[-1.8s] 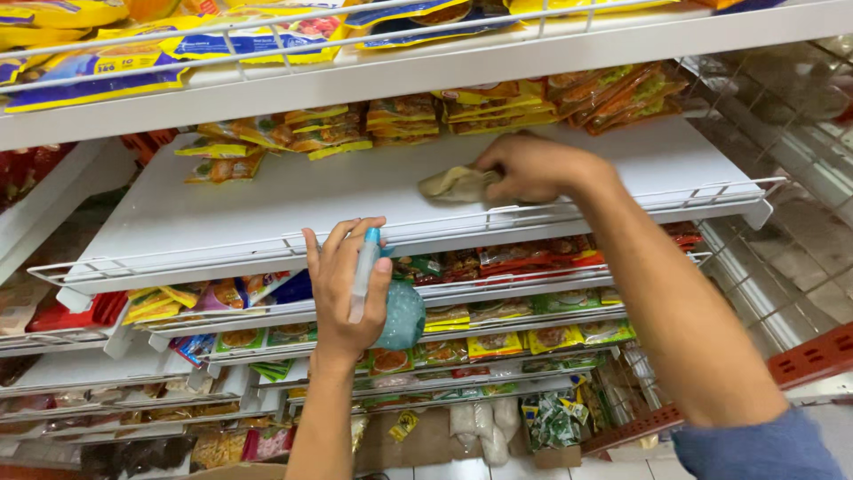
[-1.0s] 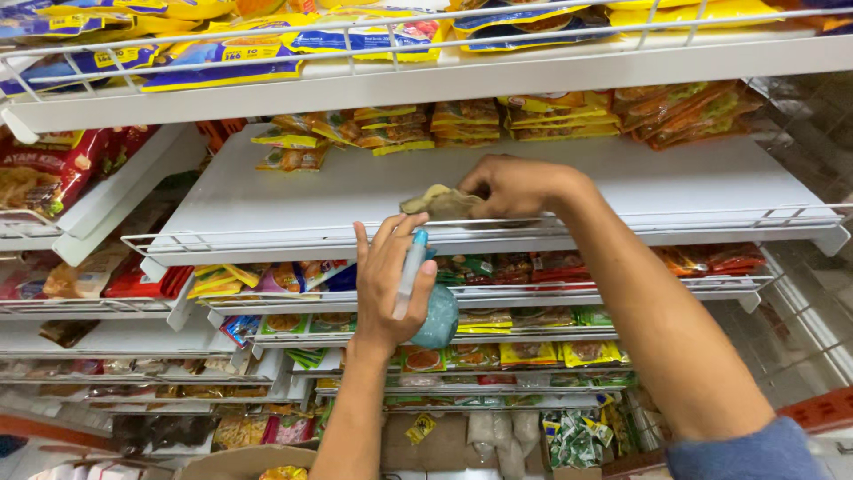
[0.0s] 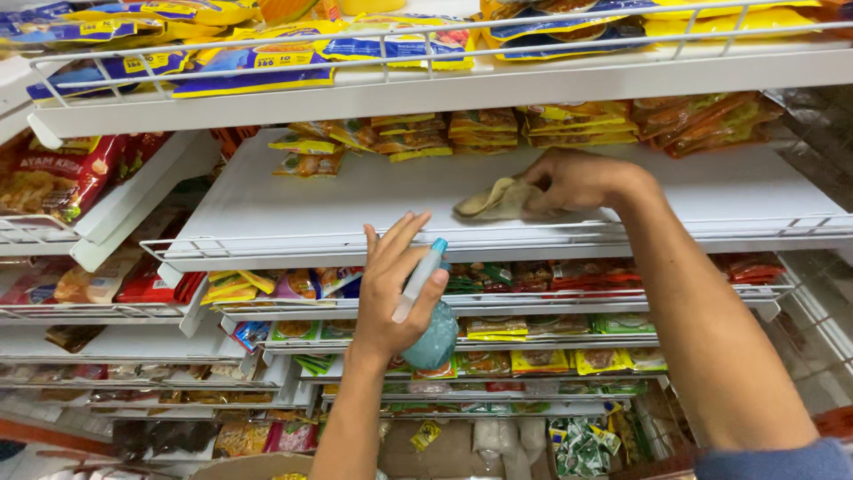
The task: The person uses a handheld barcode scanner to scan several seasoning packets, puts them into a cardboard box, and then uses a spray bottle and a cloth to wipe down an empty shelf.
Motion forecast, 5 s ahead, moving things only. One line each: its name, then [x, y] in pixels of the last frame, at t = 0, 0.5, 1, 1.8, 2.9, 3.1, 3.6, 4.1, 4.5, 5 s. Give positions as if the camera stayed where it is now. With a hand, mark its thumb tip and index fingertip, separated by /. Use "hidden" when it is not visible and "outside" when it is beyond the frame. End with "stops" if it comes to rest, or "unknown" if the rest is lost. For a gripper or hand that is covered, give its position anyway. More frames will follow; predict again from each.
blue spray bottle: [429, 328] [435, 356] [449, 356] [433, 341] [363, 332] [322, 327] [298, 341] [276, 352] [270, 360] [262, 361]
beige wiping cloth: [500, 201] [512, 192] [508, 198] [502, 207] [388, 221] [424, 206] [355, 222] [312, 218] [307, 207] [308, 204]
left hand: [443, 273]/[438, 255] [437, 244]/[436, 270] [448, 238]/[442, 263] [434, 269]/[423, 262] [386, 282]/[380, 269] [325, 278]/[322, 272] [313, 283]/[309, 275] [286, 291]/[293, 278] [240, 263]/[261, 283] [230, 257]/[253, 282]
right hand: [529, 215]/[516, 198] [533, 213]/[526, 184] [534, 213]/[527, 190] [531, 221]/[521, 203] [415, 232]/[423, 225] [440, 221]/[442, 204] [378, 229]/[376, 220] [333, 230]/[334, 217] [322, 221]/[322, 196] [323, 219]/[324, 195]

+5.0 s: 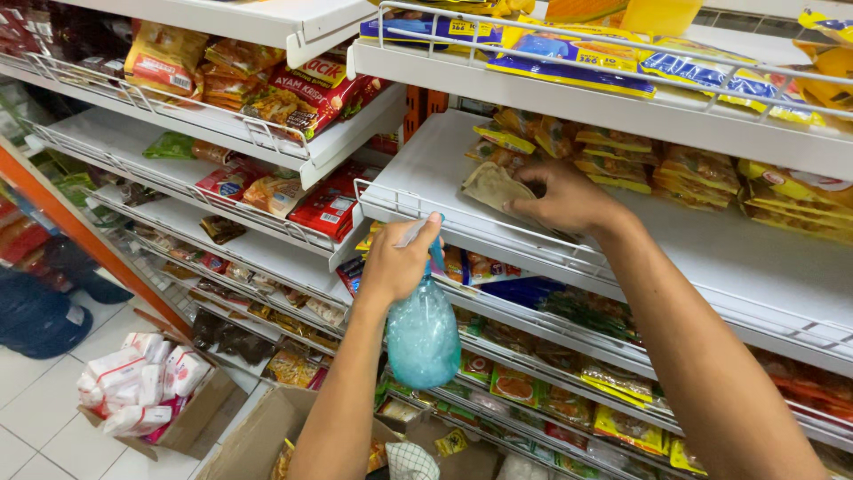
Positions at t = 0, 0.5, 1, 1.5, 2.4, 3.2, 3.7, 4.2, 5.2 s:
blue spray bottle: [422, 321] [412, 278] [414, 275] [414, 273] [365, 285] [365, 297] [413, 308] [412, 319] [509, 368]
beige wiping cloth: [500, 189] [471, 210] [444, 186] [430, 182] [372, 177] [437, 192] [424, 190] [452, 195] [610, 292]
left hand: [438, 214]/[435, 243] [420, 219]/[421, 214] [414, 219]/[423, 217] [409, 221]/[415, 213] [374, 229]/[373, 223] [384, 246]/[381, 232] [435, 248]/[429, 237] [441, 251]/[428, 245] [520, 331]/[517, 315]
right hand: [513, 209]/[514, 185] [485, 231]/[476, 228] [451, 202]/[437, 187] [437, 201]/[429, 189] [391, 192]/[388, 190] [448, 238]/[442, 229] [431, 202]/[430, 202] [466, 209]/[468, 198] [594, 320]/[584, 298]

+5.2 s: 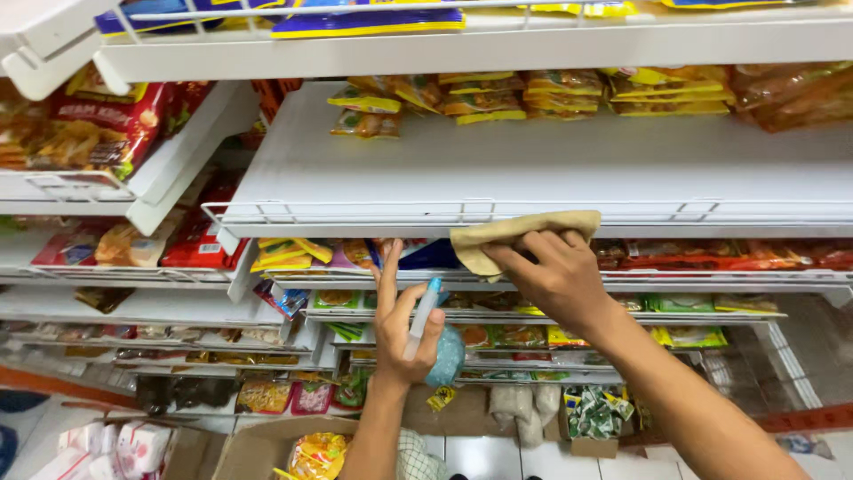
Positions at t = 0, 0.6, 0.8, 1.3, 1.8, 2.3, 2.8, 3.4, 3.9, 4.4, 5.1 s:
blue spray bottle: [440, 347] [580, 375] [640, 375] [737, 355] [738, 346] [731, 342] [735, 348] [625, 358] [665, 358] [698, 353] [653, 364]
beige wiping cloth: [513, 233] [815, 317] [850, 356] [780, 290] [777, 282] [774, 285] [772, 290] [616, 290] [768, 293] [795, 298] [707, 289]
left hand: [437, 309]/[434, 288] [590, 338]/[581, 325] [663, 345]/[647, 329] [757, 324]/[735, 305] [748, 318]/[731, 297] [746, 317]/[735, 297] [749, 324]/[735, 304] [623, 328]/[601, 315] [675, 337]/[655, 322] [728, 331]/[710, 310] [668, 336]/[644, 320]
right hand: [509, 265]/[491, 249] [806, 321]/[822, 318] [841, 354]/outside [761, 292]/[782, 288] [764, 298]/[779, 284] [748, 307]/[759, 284] [752, 309]/[752, 285] [610, 312]/[592, 292] [764, 311]/[763, 284] [775, 303]/[789, 287] [683, 294]/[691, 287]

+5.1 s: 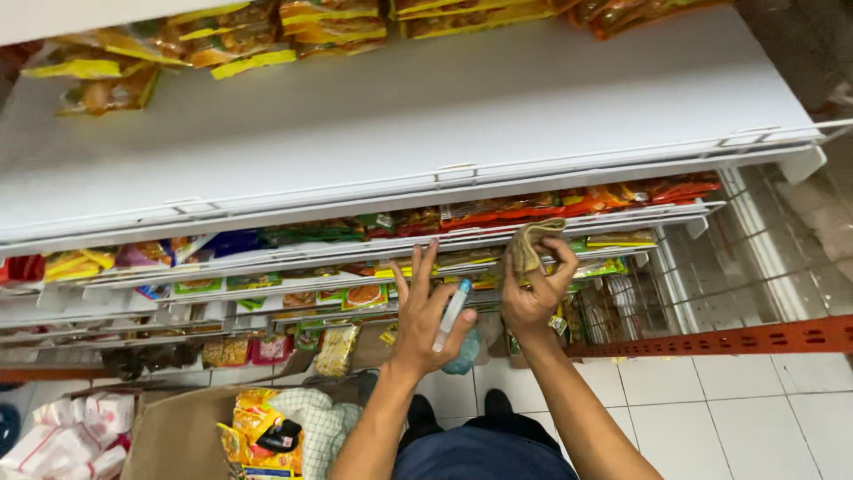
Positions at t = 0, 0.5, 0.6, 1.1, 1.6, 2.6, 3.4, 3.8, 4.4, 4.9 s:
blue spray bottle: [460, 341] [371, 342] [363, 345] [300, 347] [189, 377] [109, 385] [112, 352] [114, 362] [149, 381] [221, 373]
beige wiping cloth: [530, 247] [369, 260] [365, 264] [300, 260] [151, 290] [87, 307] [111, 335] [131, 323] [105, 298] [168, 293]
left hand: [473, 310]/[461, 291] [370, 310]/[366, 291] [362, 313]/[358, 295] [276, 326]/[287, 304] [148, 362]/[155, 333] [66, 353]/[74, 330] [23, 305]/[49, 277] [51, 311]/[67, 286] [83, 353]/[104, 322] [186, 332]/[194, 307]
right hand: [509, 254]/[512, 247] [383, 284]/[358, 262] [381, 283]/[351, 264] [313, 286]/[282, 267] [177, 318]/[129, 300] [123, 319]/[75, 306] [75, 319]/[65, 265] [112, 309]/[117, 260] [129, 319]/[82, 305] [189, 313]/[152, 291]

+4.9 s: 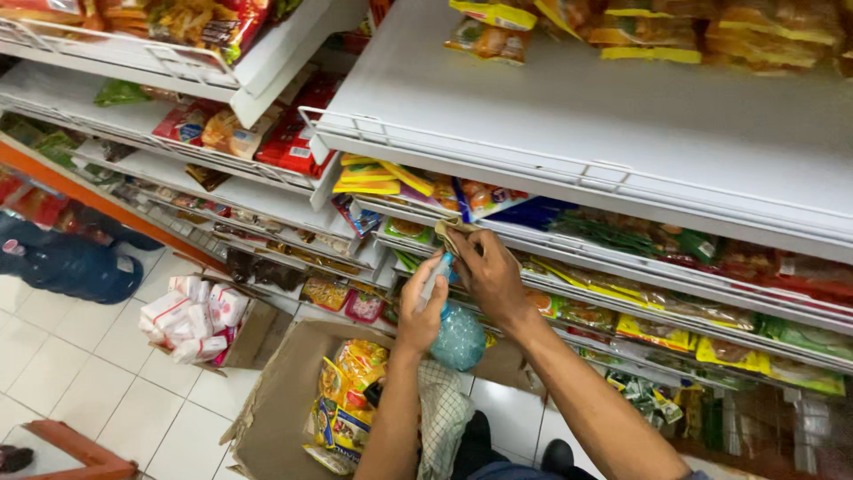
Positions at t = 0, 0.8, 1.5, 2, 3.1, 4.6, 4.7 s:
blue spray bottle: [454, 328] [474, 337] [758, 413] outside outside outside outside
beige wiping cloth: [454, 236] [458, 232] [776, 314] outside [742, 443] [319, 479] [333, 479]
left hand: [445, 277]/[444, 256] [436, 281]/[432, 259] [735, 363]/[729, 328] outside outside/[718, 453] outside outside
right hand: [456, 261]/[449, 229] [452, 255]/[445, 222] [735, 335]/[749, 303] outside [736, 431]/[717, 415] [343, 454]/[349, 439] [334, 439]/[338, 427]

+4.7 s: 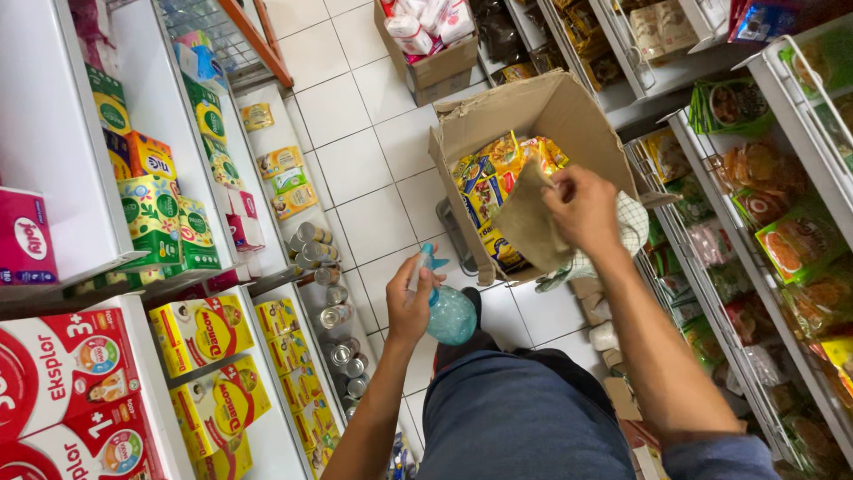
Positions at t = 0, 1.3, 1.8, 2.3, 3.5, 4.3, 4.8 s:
blue spray bottle: [448, 308] [461, 152] [444, 171] stops
beige wiping cloth: [532, 217] [485, 203] [475, 209] stops
white and green checkered cloth: [624, 232] [624, 232] [612, 225] [600, 257] [560, 252] [615, 218] [642, 185]
yellow and blue seasoning packet: hidden hidden hidden hidden hidden [537, 221] [591, 201]
left hand: [429, 266]/[434, 248] [466, 161]/[465, 148] [591, 266]/[580, 236] [599, 258]/[590, 249] [523, 256]/[516, 254] [534, 234]/[532, 222] [579, 206]/[566, 183]
right hand: [544, 192]/[554, 187] [494, 237]/[494, 225] [614, 238]/[647, 225] [599, 218]/[597, 225] [561, 251]/[578, 247] [633, 190]/[638, 188] [649, 181]/[637, 166]

